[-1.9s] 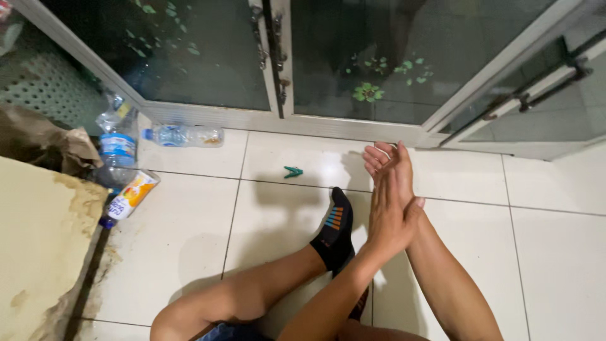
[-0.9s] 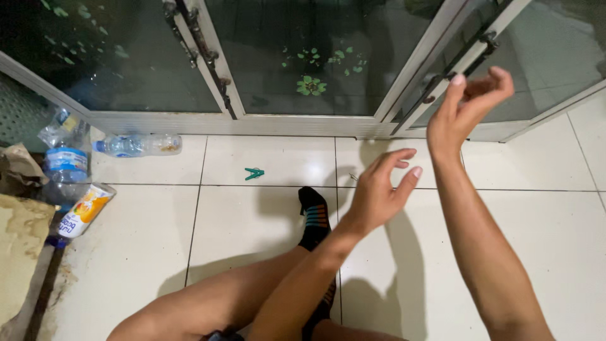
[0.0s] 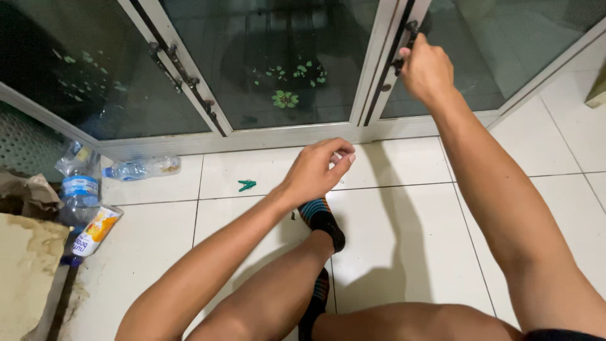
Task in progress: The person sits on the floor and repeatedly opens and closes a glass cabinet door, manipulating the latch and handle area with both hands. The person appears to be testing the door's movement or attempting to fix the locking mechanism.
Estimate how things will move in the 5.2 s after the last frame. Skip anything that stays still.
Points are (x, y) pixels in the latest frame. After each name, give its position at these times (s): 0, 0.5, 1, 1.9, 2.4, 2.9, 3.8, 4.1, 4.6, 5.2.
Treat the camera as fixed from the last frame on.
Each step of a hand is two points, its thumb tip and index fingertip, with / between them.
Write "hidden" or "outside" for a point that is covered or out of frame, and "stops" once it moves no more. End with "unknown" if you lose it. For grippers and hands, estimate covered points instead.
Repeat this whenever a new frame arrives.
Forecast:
aluminium-framed glass cabinet door: (488, 47) (497, 62) (486, 93) (508, 115) (485, 118) (573, 139) outside outside outside outside
left hand: (352, 157)/(351, 152) (349, 201)/(351, 196) (353, 206)/(356, 201) (364, 215)/(368, 202) (378, 203)/(381, 186) (378, 206)/(380, 193) (336, 203)/(336, 194) (336, 198)/(337, 190) (357, 194)/(357, 190) (401, 176)/(401, 170)
right hand: (405, 50)/(416, 51) (400, 74)/(410, 63) (406, 93)/(418, 91) (428, 141)/(440, 125) (423, 123)/(424, 119) (459, 172)/(493, 165) outside outside outside outside

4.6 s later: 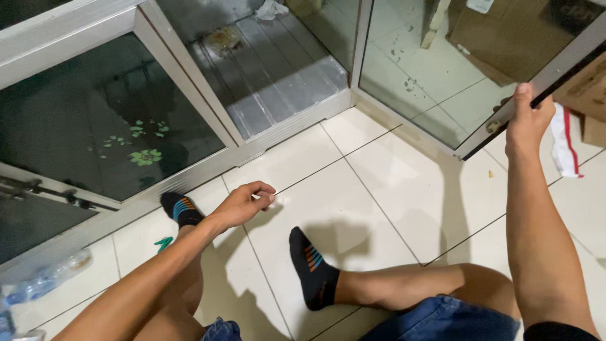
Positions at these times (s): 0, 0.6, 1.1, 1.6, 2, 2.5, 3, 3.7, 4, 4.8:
aluminium-framed glass cabinet door: (450, 62) (464, 48) (456, 37) (460, 29) (476, 10) (462, 19) (458, 32) (406, 68) (368, 72) (304, 96)
left hand: (273, 198)/(273, 195) (302, 167)/(302, 162) (297, 174)/(297, 176) (303, 185)/(301, 184) (293, 190)/(291, 188) (291, 203)/(290, 200) (297, 199)/(295, 195) (292, 186)/(292, 183) (291, 184)/(292, 180) (299, 168)/(300, 165)
right hand: (523, 86)/(523, 85) (508, 98)/(535, 94) (520, 80)/(552, 80) (523, 74)/(552, 74) (540, 54)/(571, 49) (535, 49)/(553, 53) (511, 86)/(538, 84) (410, 147)/(432, 136) (358, 160)/(380, 146) (317, 156)/(318, 151)

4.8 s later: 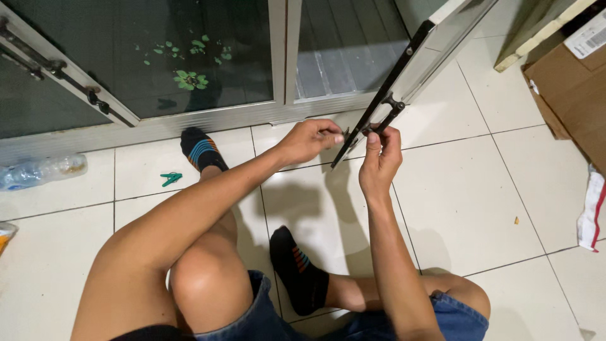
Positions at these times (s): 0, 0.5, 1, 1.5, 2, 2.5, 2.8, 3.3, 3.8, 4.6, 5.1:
aluminium-framed glass cabinet door: (417, 62) (404, 48) (398, 25) (394, 19) (386, 11) (389, 5) (387, 4) (395, 2) stops
left hand: (343, 140)/(342, 136) (332, 121)/(328, 120) (311, 113)/(310, 116) (309, 112)/(311, 111) (309, 116)/(312, 117) (317, 136)/(317, 136) (319, 140)/(318, 136) (314, 137)/(314, 133) (312, 124)/(311, 119) (330, 144)/(337, 139) (370, 153)/(383, 148)
right hand: (374, 133)/(373, 127) (362, 120)/(361, 118) (339, 87)/(342, 94) (312, 89)/(314, 93) (308, 76)/(313, 77) (310, 73)/(312, 80) (307, 79)/(311, 87) (311, 92)/(317, 98) (312, 94)/(318, 97) (356, 133)/(350, 113) (415, 144)/(410, 132)

